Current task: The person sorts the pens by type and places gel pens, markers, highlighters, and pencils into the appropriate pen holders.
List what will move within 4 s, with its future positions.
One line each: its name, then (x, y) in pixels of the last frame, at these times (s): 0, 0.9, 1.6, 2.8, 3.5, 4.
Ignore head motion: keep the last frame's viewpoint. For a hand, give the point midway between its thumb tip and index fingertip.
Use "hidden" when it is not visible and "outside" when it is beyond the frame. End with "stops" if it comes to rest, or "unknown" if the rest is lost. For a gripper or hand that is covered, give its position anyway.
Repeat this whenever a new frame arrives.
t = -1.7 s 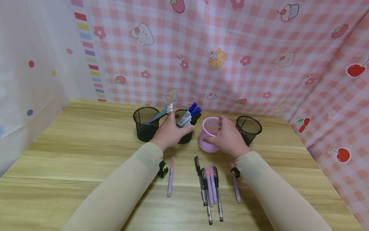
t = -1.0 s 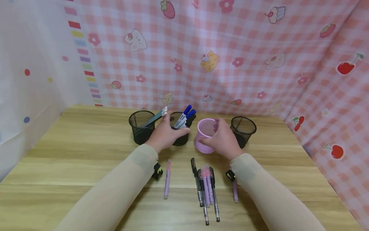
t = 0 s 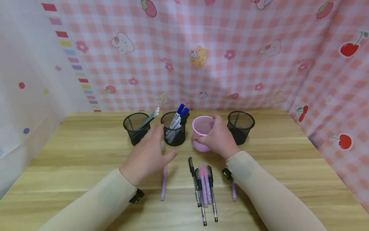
pink-purple highlighter: (164, 182) (160, 183) (171, 156) (191, 116) (195, 124) (202, 127)
left hand: (170, 137) (166, 167) (175, 138) (183, 106) (189, 113) (190, 116)

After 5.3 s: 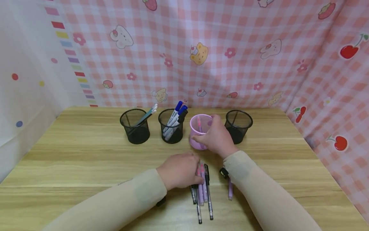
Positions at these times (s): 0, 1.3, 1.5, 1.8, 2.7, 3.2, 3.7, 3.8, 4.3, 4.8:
pink-purple highlighter: (200, 186) (184, 184) (185, 182) (186, 174) (189, 128) (186, 121) (191, 126) (191, 126) (195, 128) (196, 129)
left hand: (198, 172) (195, 163) (195, 160) (193, 152) (178, 118) (174, 112) (180, 117) (181, 117) (184, 121) (185, 123)

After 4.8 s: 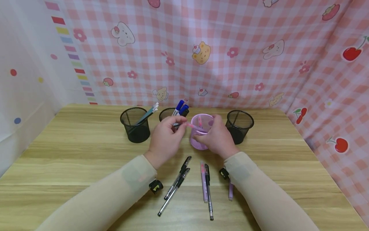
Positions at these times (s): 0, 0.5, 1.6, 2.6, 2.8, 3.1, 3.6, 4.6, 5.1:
black-capped clear gel pen: (174, 191) (174, 191) (174, 191) (168, 200) (167, 201) (166, 201) (164, 202) (163, 200) (162, 199)
black-capped clear gel pen: (178, 178) (178, 178) (178, 178) (178, 178) (178, 178) (178, 178) (187, 161) (186, 160) (185, 158)
left hand: (186, 122) (187, 123) (189, 127) (190, 180) (189, 182) (188, 183) (185, 185) (185, 183) (184, 181)

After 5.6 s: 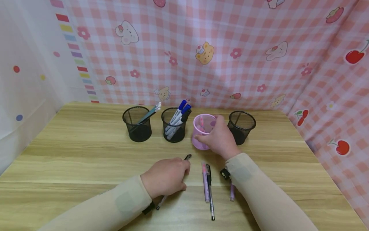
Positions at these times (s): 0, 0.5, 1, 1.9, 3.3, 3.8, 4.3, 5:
black-capped clear gel pen: (165, 198) (167, 197) (170, 196) (169, 196) (173, 185) (188, 176) (182, 164) (184, 135)
black-capped clear gel pen: (187, 158) (188, 157) (187, 156) (184, 156) (172, 172) stops
left hand: (185, 179) (185, 178) (184, 176) (184, 176) (178, 163) (185, 176) (191, 153) (181, 115)

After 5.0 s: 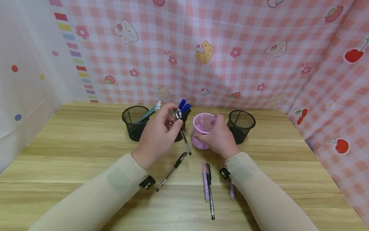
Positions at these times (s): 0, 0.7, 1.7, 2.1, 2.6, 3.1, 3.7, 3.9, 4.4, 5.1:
black-capped clear gel pen: (183, 134) (180, 118) (183, 117) (182, 114) (187, 113) (193, 121) (197, 126) (197, 126) (198, 127) (202, 130)
left hand: (180, 115) (171, 106) (175, 105) (171, 102) (176, 101) (184, 109) (189, 116) (189, 116) (189, 118) (194, 125)

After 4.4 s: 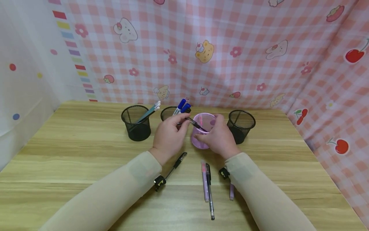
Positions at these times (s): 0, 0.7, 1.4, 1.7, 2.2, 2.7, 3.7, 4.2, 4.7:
black-capped clear gel pen: (171, 171) (171, 171) (171, 171) (161, 181) (171, 169) (171, 172) (170, 183) (153, 191) (159, 175)
left hand: (189, 118) (194, 125) (186, 154) (181, 160) (179, 168) (175, 173) (173, 174) (171, 168) (175, 159)

